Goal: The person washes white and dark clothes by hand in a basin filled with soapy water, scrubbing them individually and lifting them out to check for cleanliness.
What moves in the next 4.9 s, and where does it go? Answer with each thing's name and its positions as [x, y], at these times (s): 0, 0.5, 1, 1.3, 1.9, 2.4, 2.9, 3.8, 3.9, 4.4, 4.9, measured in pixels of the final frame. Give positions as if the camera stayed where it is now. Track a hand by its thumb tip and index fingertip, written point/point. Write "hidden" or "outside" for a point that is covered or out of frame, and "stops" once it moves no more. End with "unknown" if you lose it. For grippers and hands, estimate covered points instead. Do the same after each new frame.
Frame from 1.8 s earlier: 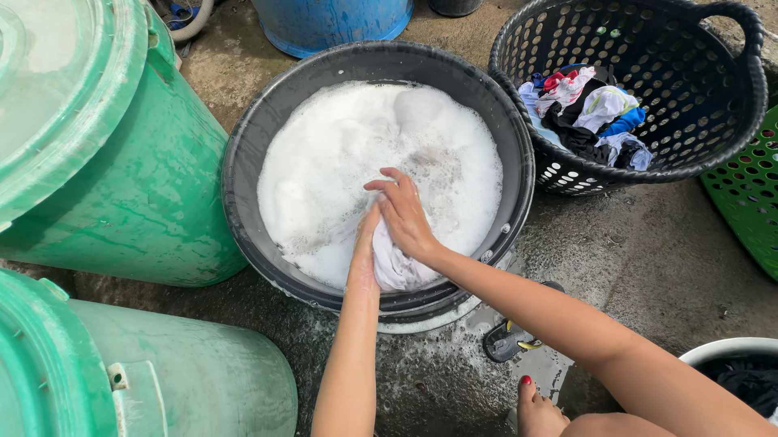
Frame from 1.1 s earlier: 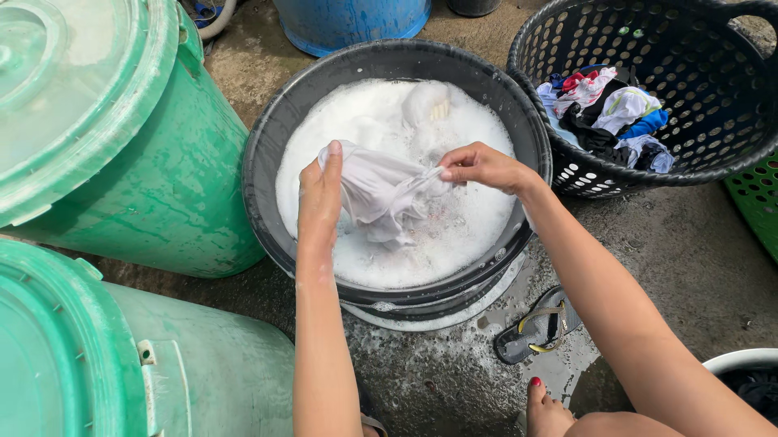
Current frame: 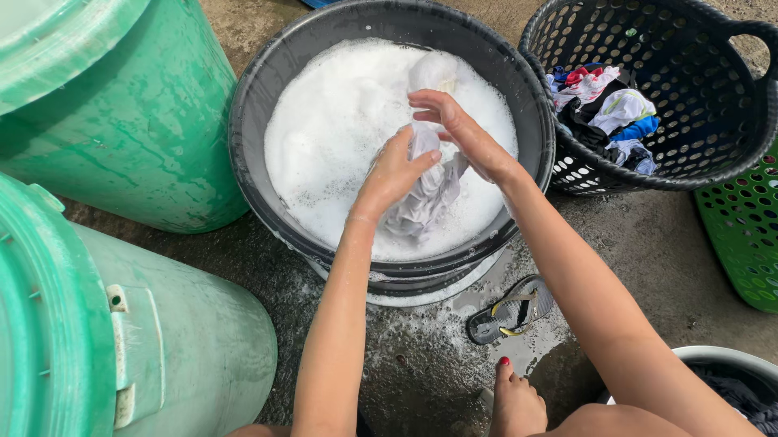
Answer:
wet white garment: [425, 188] [474, 173] [417, 177] [418, 210] [446, 170] [436, 139] [420, 116] [418, 201] [431, 189] [417, 145] [399, 229]
left hand: [435, 154]/[421, 137] [435, 200]/[425, 193] [381, 131]/[394, 134] [395, 157]/[405, 162] [423, 170]/[407, 176] [377, 102]/[385, 124] outside/[343, 15] [407, 174]/[392, 160] [423, 169]/[397, 141] [332, 93]/[358, 87] [373, 169]/[389, 168]
right hand: [434, 126]/[415, 120] [523, 74]/[527, 82] [446, 142]/[433, 155] [385, 137]/[406, 163] [474, 93]/[460, 107] [489, 122]/[496, 74] [536, 114]/[505, 99] [420, 116]/[445, 143] [417, 120]/[427, 140] [474, 145]/[451, 117] [361, 178]/[373, 186]

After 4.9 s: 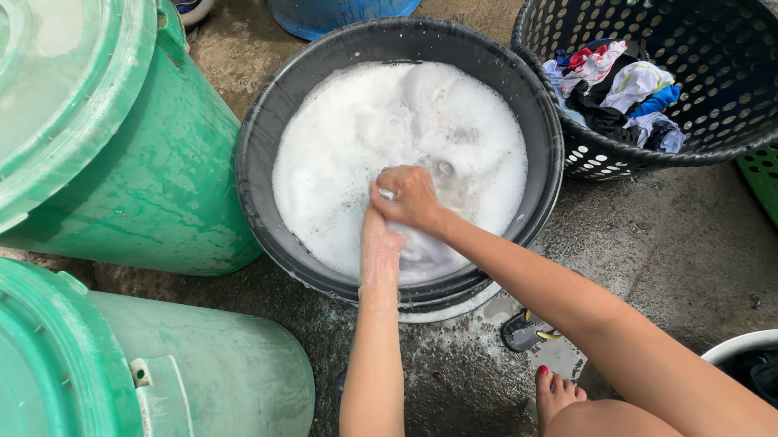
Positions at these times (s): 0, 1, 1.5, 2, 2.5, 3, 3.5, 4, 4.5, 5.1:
wet white garment: [416, 237] [422, 223] [424, 232] [428, 213] [422, 230] [439, 205] [446, 194] [428, 187] [438, 206] [445, 204]
left hand: [382, 181]/[398, 177] [364, 176]/[380, 175] [368, 186]/[387, 179] [368, 173]/[380, 173] [384, 176]/[396, 177] [392, 182]/[379, 176] [395, 146]/[395, 170] [398, 119]/[414, 141] [419, 174]/[423, 156] [424, 184]/[408, 160]
right hand: [368, 194]/[382, 199] [400, 183]/[411, 182] [362, 196]/[379, 207] [437, 162]/[460, 172] [382, 149]/[396, 173] [480, 104]/[464, 129] [500, 101]/[493, 121] [463, 215]/[444, 181] [385, 204]/[412, 213] [441, 115]/[464, 139]

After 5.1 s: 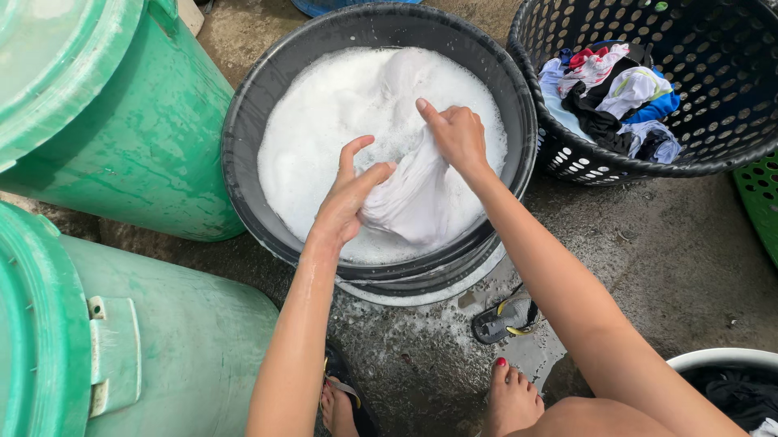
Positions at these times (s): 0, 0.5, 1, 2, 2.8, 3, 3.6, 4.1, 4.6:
wet white garment: [411, 194] [378, 172] [411, 162] [394, 195] [397, 191] [408, 220] [401, 188] [413, 178] [369, 197]
left hand: [389, 172]/[378, 149] [376, 95]/[386, 104] [333, 128]/[361, 123] [336, 165]/[330, 169] [344, 146]/[366, 144] [383, 168]/[400, 171] [347, 169]/[334, 145] [393, 207]/[379, 206] [352, 145]/[347, 160]
right hand: [411, 108]/[434, 132] [415, 184]/[401, 157] [441, 128]/[427, 113] [494, 83]/[484, 120] [408, 146]/[400, 152] [361, 164]/[374, 177] [426, 134]/[418, 146] [447, 109]/[444, 118] [395, 157]/[385, 165]

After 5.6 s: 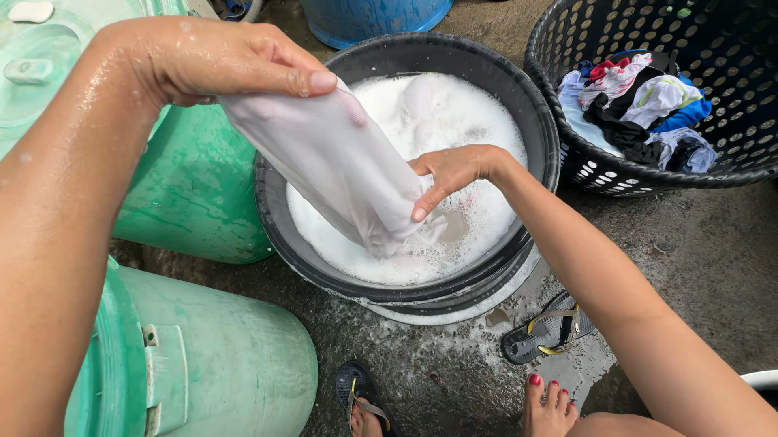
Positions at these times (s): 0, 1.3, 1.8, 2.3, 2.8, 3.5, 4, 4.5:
wet white garment: [346, 170] [415, 206] [411, 187] [407, 189] [406, 227] [365, 150] [377, 219] [397, 198]
left hand: [325, 89]/[338, 110] [402, 180]/[412, 177] [374, 192]/[370, 183] [387, 201]/[389, 192] [395, 164]/[396, 183] [231, 124]/[310, 94] [365, 179]/[388, 172] [337, 148]/[361, 144]
right hand: [422, 203]/[410, 179] [384, 185]/[398, 192] [450, 154]/[455, 141] [439, 198]/[433, 174] [405, 209]/[410, 200] [423, 197]/[424, 164] [328, 231]/[345, 225] [396, 136]/[411, 143]

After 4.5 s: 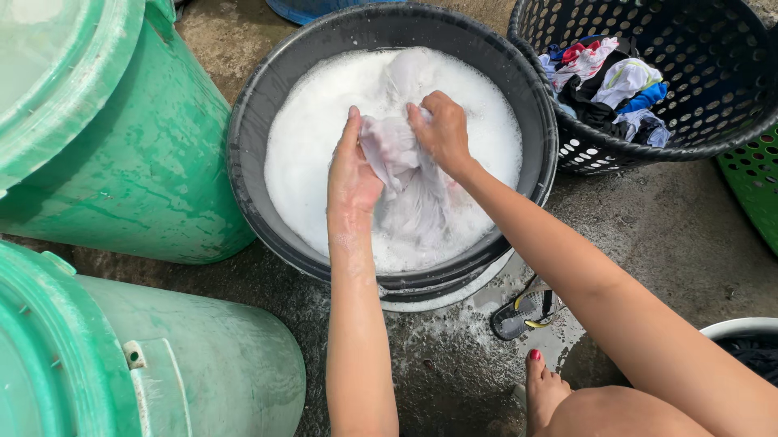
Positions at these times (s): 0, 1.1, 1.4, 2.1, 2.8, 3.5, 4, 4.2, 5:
wet white garment: [411, 180] [415, 142] [437, 154] [399, 179] [428, 191] [421, 188] [422, 176] [425, 184] [422, 171]
left hand: [347, 124]/[368, 121] [312, 144]/[286, 138] [370, 183]/[360, 190] [353, 144]/[380, 135] [385, 155]/[398, 153] [371, 149]/[398, 147] [372, 150]/[389, 148] [382, 147]/[400, 148] [373, 143]/[393, 139]
right hand: [409, 111]/[425, 119] [514, 60]/[500, 45] [517, 59]/[502, 53] [401, 163]/[401, 170] [414, 136]/[423, 141] [375, 135]/[391, 154] [443, 109]/[446, 86] [461, 128]/[462, 101] [401, 85]/[407, 72]

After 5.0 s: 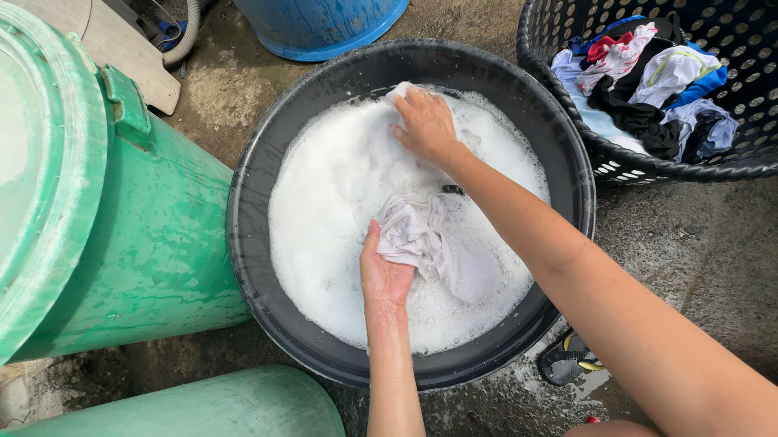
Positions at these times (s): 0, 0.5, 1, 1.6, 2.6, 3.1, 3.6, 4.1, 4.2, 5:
wet white garment: [432, 243] [428, 247] [392, 252] [430, 274] [424, 281] [436, 287] [437, 292] [444, 286] [439, 292] [430, 305]
soapy pale white cloth: [399, 115] [448, 170] hidden hidden hidden hidden hidden hidden hidden hidden
left hand: [373, 222]/[395, 208] [368, 221]/[391, 203] [330, 227]/[366, 201] [375, 244]/[412, 218] [391, 231]/[375, 240] [381, 257]/[410, 219] [368, 276]/[406, 229] [353, 277]/[437, 252] [355, 279]/[429, 247] [378, 291]/[412, 255]
right hand: [397, 134]/[403, 117] [452, 148]/[460, 145] [448, 189]/[447, 173] [455, 241]/[432, 229] [439, 290]/[450, 280] [371, 248]/[373, 237] [374, 254]/[353, 241] [415, 201]/[396, 216] [401, 236]/[384, 241] [375, 250]/[367, 251]

